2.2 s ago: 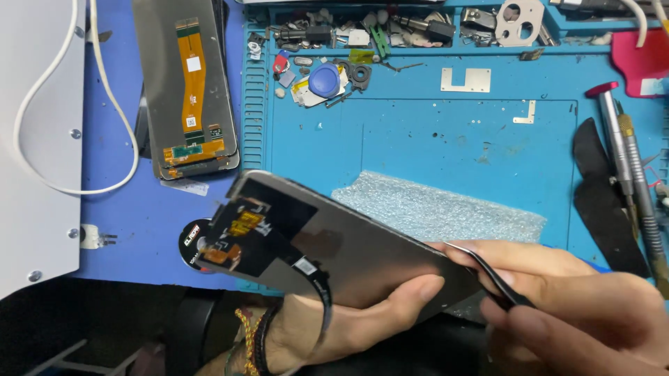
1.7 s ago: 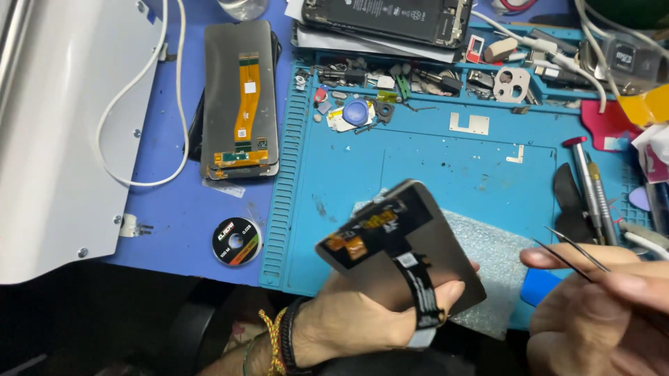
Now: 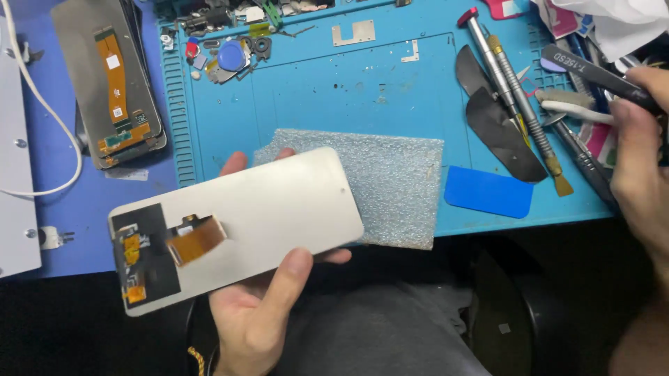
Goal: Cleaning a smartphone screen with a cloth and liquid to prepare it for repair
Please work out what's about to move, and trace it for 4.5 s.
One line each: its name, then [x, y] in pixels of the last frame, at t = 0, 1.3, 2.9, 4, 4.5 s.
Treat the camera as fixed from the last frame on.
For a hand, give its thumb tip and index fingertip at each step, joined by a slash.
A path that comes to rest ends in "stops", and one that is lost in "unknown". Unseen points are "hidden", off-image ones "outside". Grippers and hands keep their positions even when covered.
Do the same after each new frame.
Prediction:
smartphone screen panel with loose flex cable: [238, 230] [324, 189] stops
black curved tweezers: [606, 78] [561, 86] stops
gray cleaning cloth: hidden outside [153, 374] outside outside
clear spray bottle: outside outside outside [284, 326] outside
right hand: [622, 105]/[627, 76] outside outside [217, 232]/[196, 157] outside

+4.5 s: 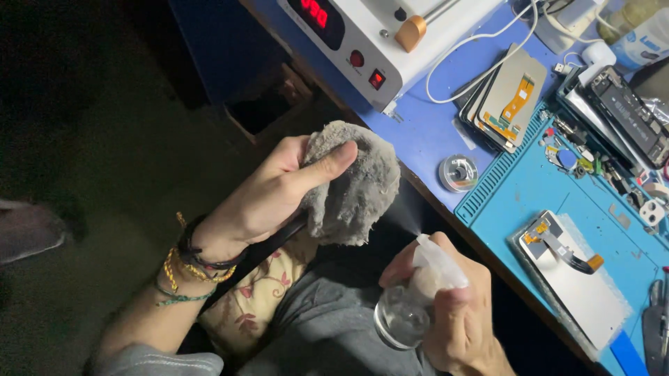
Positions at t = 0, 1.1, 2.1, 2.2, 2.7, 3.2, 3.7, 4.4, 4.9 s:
smartphone screen panel with loose flex cable: [570, 280] [570, 280] [570, 280] [570, 280] [570, 280] [570, 280] [582, 293] [525, 300] [524, 342]
gray cleaning cloth: [350, 183] [363, 197] [512, 245] [563, 291] [564, 365] outside outside outside outside
clear spray bottle: [418, 296] [646, 23] hidden hidden hidden hidden hidden [588, 60] [588, 60]
left hand: [354, 148]/[364, 173] [382, 201]/[381, 189] [558, 279]/[561, 272] [619, 330]/[618, 321] [658, 359]/[625, 325] outside [643, 339]/outside [589, 314]/[597, 298] [598, 321]/[582, 301]
right hand: [461, 286]/[388, 287] outside [606, 136]/[580, 104] [584, 219]/[523, 177] [575, 357]/[626, 330] outside outside outside/[663, 370] outside/[632, 365]

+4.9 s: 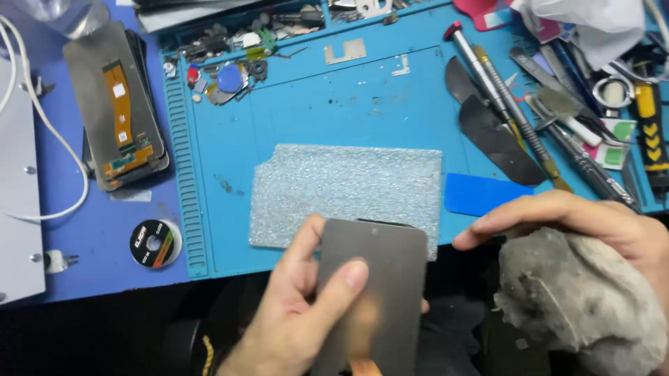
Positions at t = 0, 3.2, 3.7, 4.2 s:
smartphone screen panel with loose flex cable: [371, 303] [346, 264] [349, 264] [351, 266]
gray cleaning cloth: [580, 298] hidden hidden [365, 229]
left hand: [354, 269]/[357, 230] [345, 267]/[337, 285] [347, 269]/[333, 290] [350, 270]/[351, 282]

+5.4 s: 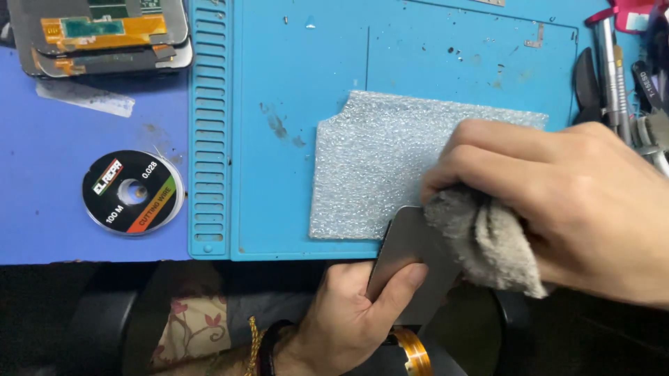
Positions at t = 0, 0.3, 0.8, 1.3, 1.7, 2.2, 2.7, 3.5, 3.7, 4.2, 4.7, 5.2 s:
smartphone screen panel with loose flex cable: [415, 269] [416, 268] [420, 270] [425, 271] [431, 282] [461, 307] [363, 106] [219, 116] [250, 119] [223, 104] [231, 106] [231, 112]
gray cleaning cloth: [483, 238] [491, 236] [504, 238] [570, 255] [618, 232] [596, 292] [612, 285] [556, 308] [546, 309] [558, 303] [513, 304] [505, 305]
left hand: [417, 273]/[402, 287] [416, 272]/[406, 281] [419, 271]/[418, 280] [417, 271]/[429, 284] [423, 265]/[462, 275] [460, 318]/[393, 340] unknown
right hand: [460, 223]/[445, 196] [463, 217]/[450, 195] [442, 232]/[431, 191] [516, 231]/[498, 221] [647, 226]/[571, 213] [546, 262]/[505, 239] [579, 219]/[555, 192] [494, 236]/[445, 222] [509, 255]/[444, 234] [506, 220]/[452, 209] [442, 249]/[427, 235] [443, 252]/[428, 234]

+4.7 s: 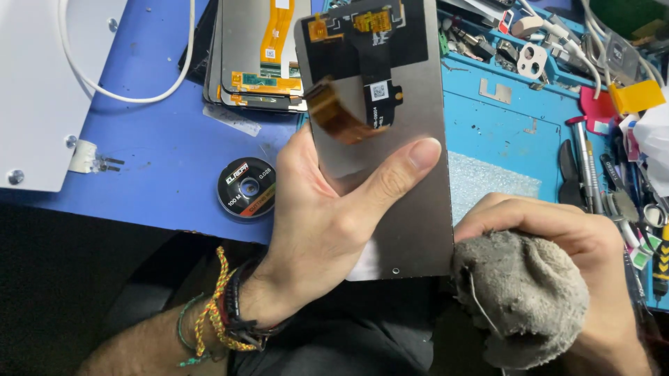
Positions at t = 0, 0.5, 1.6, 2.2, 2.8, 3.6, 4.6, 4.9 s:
smartphone screen panel with loose flex cable: [382, 141] [380, 144] [387, 180] [391, 187] [371, 172] [398, 192] [406, 198] [443, 229]
gray cleaning cloth: [520, 296] [513, 297] [516, 279] [519, 303] [508, 311] [519, 311] [521, 286] [568, 287]
left hand: [427, 144]/[418, 112] [432, 150]/[417, 125] [445, 187]/[418, 204] [438, 195]/[415, 202] [446, 193]/[429, 177] [451, 197]/[446, 200] [454, 207]/[452, 193] [478, 240]/[477, 219]
right hand: [471, 254]/[458, 248] [471, 256]/[457, 249] [479, 240]/[470, 229] [475, 270]/[464, 250] [484, 271]/[467, 247] [486, 276]/[473, 264] [481, 239]/[474, 234] [523, 275]/[511, 223]

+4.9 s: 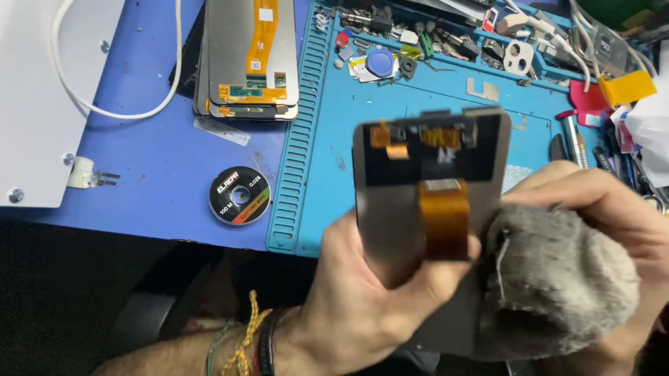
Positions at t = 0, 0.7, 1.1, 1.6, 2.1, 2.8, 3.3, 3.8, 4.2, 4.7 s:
smartphone screen panel with loose flex cable: [429, 230] [436, 235] [433, 227] [420, 245] [425, 255] [391, 223] [427, 260] [416, 255] [389, 229] [370, 208]
gray cleaning cloth: [557, 282] [551, 293] [542, 305] [528, 290] [549, 291] [531, 310] [550, 274] [555, 275] [507, 292] [493, 307]
left hand: [462, 239]/[463, 219] [478, 248]/[458, 257] [464, 236]/[437, 214] [462, 230]/[444, 190] [469, 249]/[447, 230] [425, 191]/[373, 215] [460, 242]/[443, 228] [452, 228]/[454, 195] [428, 206]/[425, 197] [410, 178]/[392, 183]
right hand: [512, 271]/[502, 221] [520, 228]/[508, 230] [513, 247]/[493, 246] [500, 228]/[494, 219] [516, 242]/[503, 231] [510, 272]/[461, 255] [506, 224]/[499, 212] [507, 246]/[484, 215] [470, 234]/[468, 226] [462, 251]/[452, 237]

